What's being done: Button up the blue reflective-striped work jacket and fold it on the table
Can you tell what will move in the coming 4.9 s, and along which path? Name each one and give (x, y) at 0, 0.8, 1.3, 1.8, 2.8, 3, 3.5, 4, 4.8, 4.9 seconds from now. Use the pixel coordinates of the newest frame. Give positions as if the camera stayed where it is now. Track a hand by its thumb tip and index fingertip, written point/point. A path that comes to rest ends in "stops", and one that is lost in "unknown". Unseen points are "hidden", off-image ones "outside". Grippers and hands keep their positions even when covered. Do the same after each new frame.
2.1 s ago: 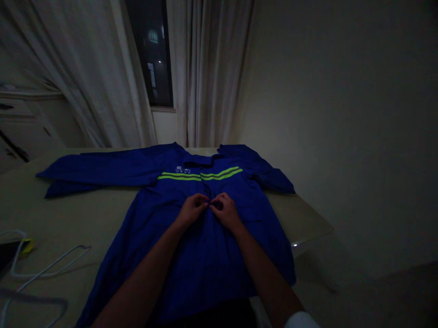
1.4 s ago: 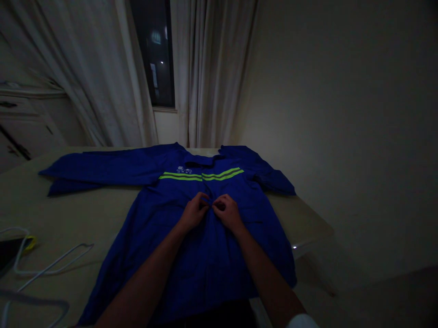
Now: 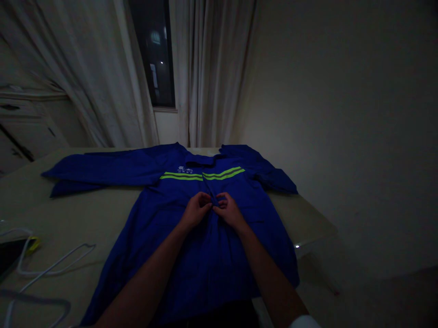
right hand: (213, 207)/(216, 198) (215, 205)/(213, 204) (215, 203)/(214, 204) (214, 203)/(214, 204) (214, 205)/(216, 200) (214, 205)/(216, 199) (215, 205)/(217, 200) (215, 205)/(216, 200) (214, 204)/(207, 204) (214, 203)/(207, 204)

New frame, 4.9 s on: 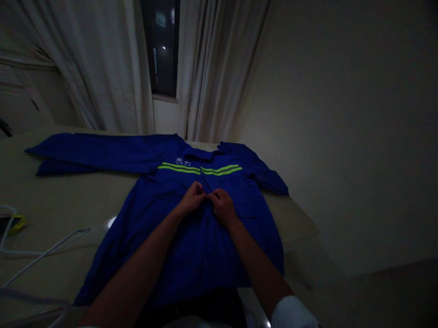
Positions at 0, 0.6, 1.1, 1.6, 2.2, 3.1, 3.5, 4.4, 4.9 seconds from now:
left hand: (207, 194)/(201, 189) (208, 195)/(203, 190) (208, 194)/(201, 191) (204, 194)/(201, 192) (201, 188)/(204, 186) (204, 217)/(208, 210) (208, 223)/(212, 225) (208, 223)/(218, 214) (209, 219)/(212, 222)
right hand: (211, 197)/(205, 198) (210, 198)/(204, 196) (206, 200)/(208, 195) (208, 201)/(209, 197) (213, 193)/(210, 190) (212, 223)/(210, 208) (223, 212)/(219, 205) (215, 225)/(221, 215) (222, 224)/(217, 219)

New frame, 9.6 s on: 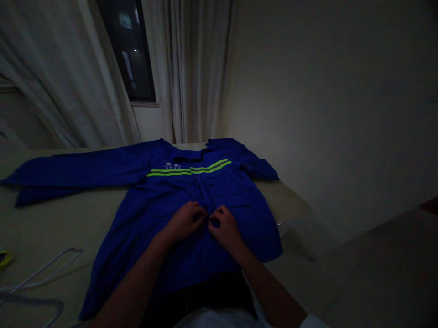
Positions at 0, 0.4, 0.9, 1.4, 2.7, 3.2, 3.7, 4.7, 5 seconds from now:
left hand: (203, 218)/(206, 220) (200, 219)/(206, 220) (205, 217)/(210, 217) (202, 216)/(205, 220) (197, 215)/(205, 217) (199, 215)/(207, 214) (200, 215)/(206, 214) (206, 217)/(206, 211) (205, 215)/(208, 215)
right hand: (210, 222)/(208, 221) (210, 222)/(207, 219) (213, 218)/(211, 217) (211, 218)/(210, 217) (208, 216)/(208, 215) (210, 216)/(208, 215) (210, 217)/(207, 216) (208, 219)/(213, 208) (210, 219)/(213, 207)

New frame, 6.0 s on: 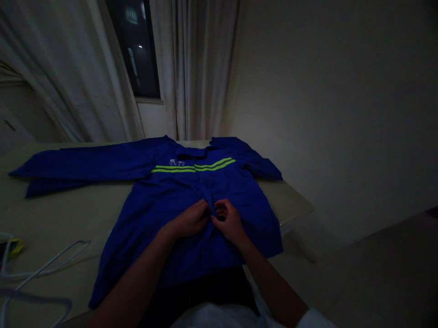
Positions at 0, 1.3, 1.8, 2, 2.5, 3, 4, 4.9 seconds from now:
left hand: (205, 218)/(208, 217) (204, 214)/(209, 216) (207, 211)/(208, 214) (209, 212)/(208, 212) (208, 215)/(211, 217) (212, 221)/(210, 226) (210, 219)/(210, 213) (207, 223)/(205, 216)
right hand: (212, 217)/(215, 206) (212, 219)/(212, 209) (212, 219)/(212, 208) (213, 215)/(216, 207) (214, 213)/(216, 207) (211, 215)/(212, 207) (218, 215)/(215, 211) (255, 182)/(253, 182)

